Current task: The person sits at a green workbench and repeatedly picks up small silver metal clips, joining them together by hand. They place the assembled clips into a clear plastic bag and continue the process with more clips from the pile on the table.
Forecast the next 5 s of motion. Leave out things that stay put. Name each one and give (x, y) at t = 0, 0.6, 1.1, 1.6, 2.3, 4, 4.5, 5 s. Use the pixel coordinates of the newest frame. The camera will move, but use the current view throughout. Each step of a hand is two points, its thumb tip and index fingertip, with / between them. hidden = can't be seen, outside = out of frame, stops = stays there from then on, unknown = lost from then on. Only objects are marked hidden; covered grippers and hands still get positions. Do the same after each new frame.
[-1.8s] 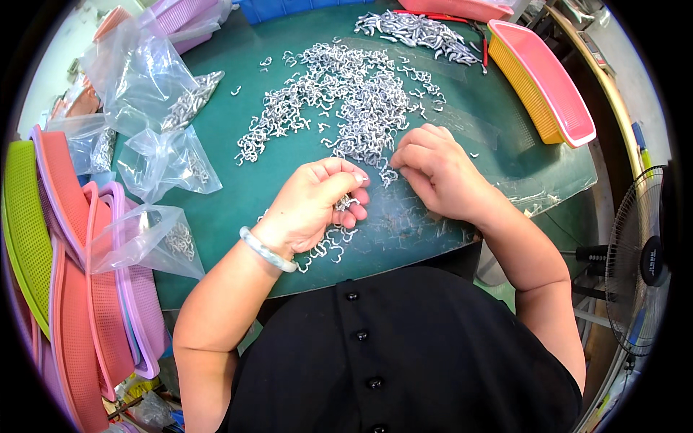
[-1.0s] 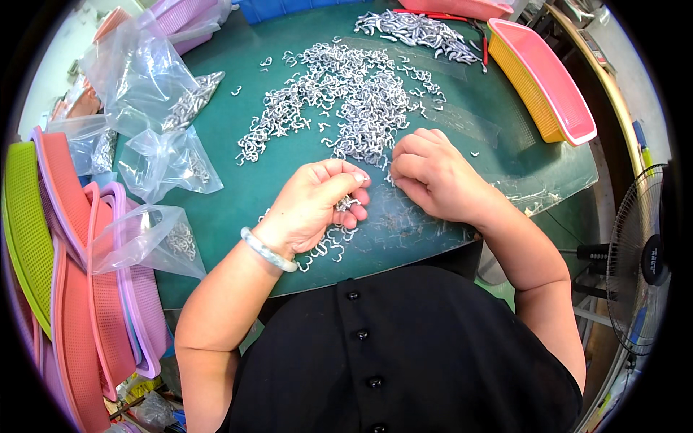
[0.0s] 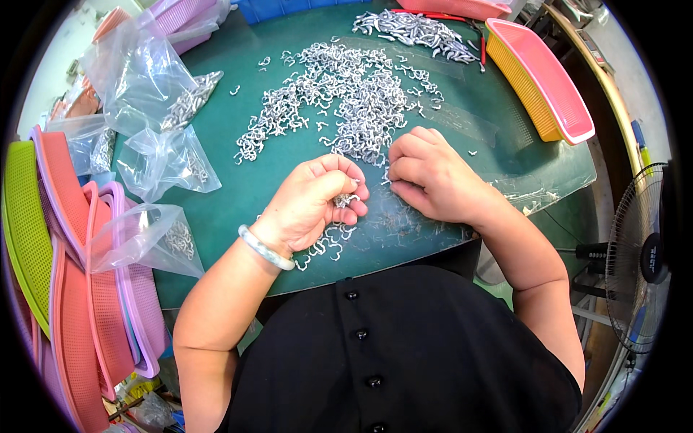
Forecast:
bunch of small silver metal clips: (344, 200) (363, 208) (357, 207) (349, 197) (353, 207) (345, 201) stops
left hand: (353, 180)/(360, 179) (379, 181)/(387, 183) (376, 176)/(382, 184) (351, 177)/(364, 180) (371, 177)/(377, 185) (361, 177)/(371, 179) stops
right hand: (399, 187)/(398, 181) (391, 174)/(389, 174) (391, 177)/(383, 173) (398, 185)/(398, 183) (393, 181)/(395, 178) (408, 174)/(404, 169) (406, 187)/(404, 184) (408, 184)/(405, 180)

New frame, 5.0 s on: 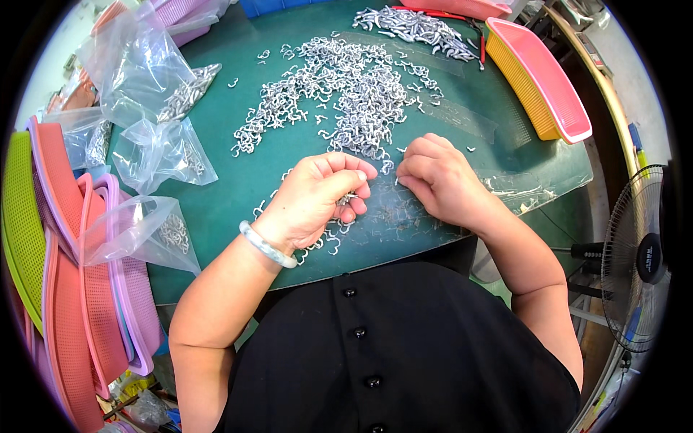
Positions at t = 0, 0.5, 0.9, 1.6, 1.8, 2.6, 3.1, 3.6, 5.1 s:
left hand: (363, 173)/(374, 176) (368, 174)/(381, 180) (352, 160)/(368, 167) (353, 164)/(364, 169) (353, 164)/(365, 168) (375, 174)/(387, 184) (375, 174)/(383, 188) (367, 178)/(376, 182) (349, 166)/(360, 169)
right hand: (407, 179)/(404, 175) (405, 178)/(404, 176) (397, 158)/(390, 153) (416, 177)/(408, 160) (421, 173)/(408, 151) (398, 176)/(400, 174) (419, 160)/(409, 154) (415, 170)/(412, 165) (420, 154)/(412, 151)

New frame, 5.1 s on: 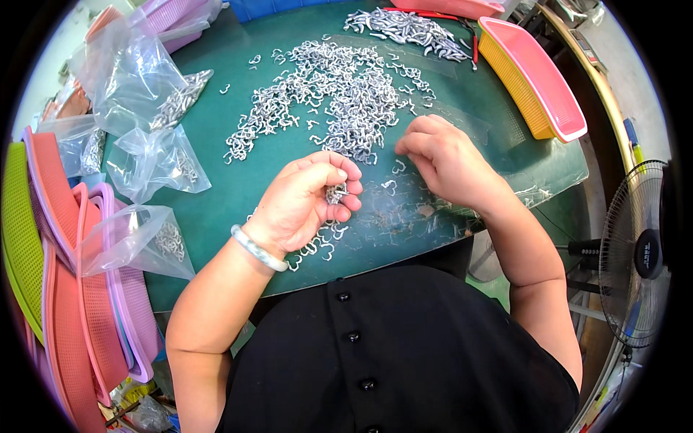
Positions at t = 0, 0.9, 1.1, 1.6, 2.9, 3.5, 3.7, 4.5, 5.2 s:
bunch of small silver metal clips: (336, 193) (321, 195) (324, 196) (336, 208) (230, 142) (129, 157) hidden hidden hidden
small silver metal clip: hidden hidden hidden hidden (335, 175) (335, 175) (335, 175) (335, 175) (384, 175)
left hand: (341, 172)/(352, 175) (337, 168)/(347, 170) (339, 171)/(352, 172) (354, 173)/(364, 188) (234, 105)/(243, 108) (134, 141)/(135, 138) (135, 130)/(140, 125) (297, 234)/(279, 179) (325, 246)/(318, 192)
right hand: (413, 157)/(405, 154) (393, 189)/(389, 185) (390, 187)/(390, 184) (366, 189)/(361, 161) (363, 149)/(352, 131) (413, 155)/(405, 141) (419, 134)/(409, 120) (379, 173)/(351, 163) (428, 188)/(397, 171)

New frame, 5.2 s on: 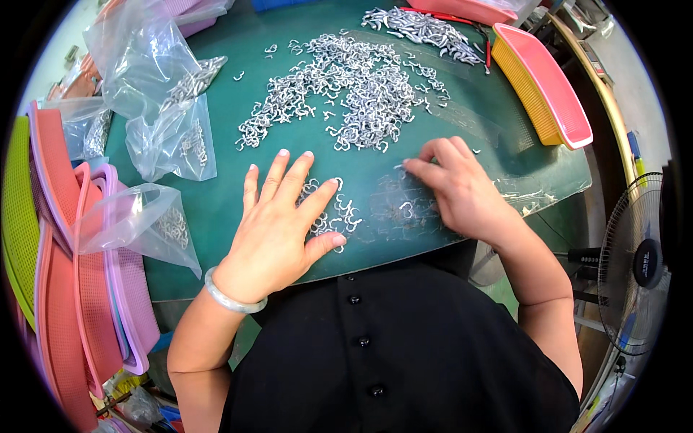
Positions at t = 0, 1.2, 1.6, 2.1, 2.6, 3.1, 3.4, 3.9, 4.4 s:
small silver metal clip: (400, 170) (373, 202) stops
small silver metal clip: hidden (385, 157) (383, 174) (376, 184) stops
left hand: (335, 238)/(331, 184) outside outside outside outside outside outside (307, 191)/(317, 168) (330, 181)/(332, 176)
right hand: (440, 186)/(411, 167) (416, 159)/(401, 153) (423, 184)/(396, 176) (411, 192)/(388, 181) (413, 169)/(384, 154) (396, 170)/(365, 152) (390, 165)/(361, 146) (397, 177)/(373, 167) (373, 167)/(378, 158)

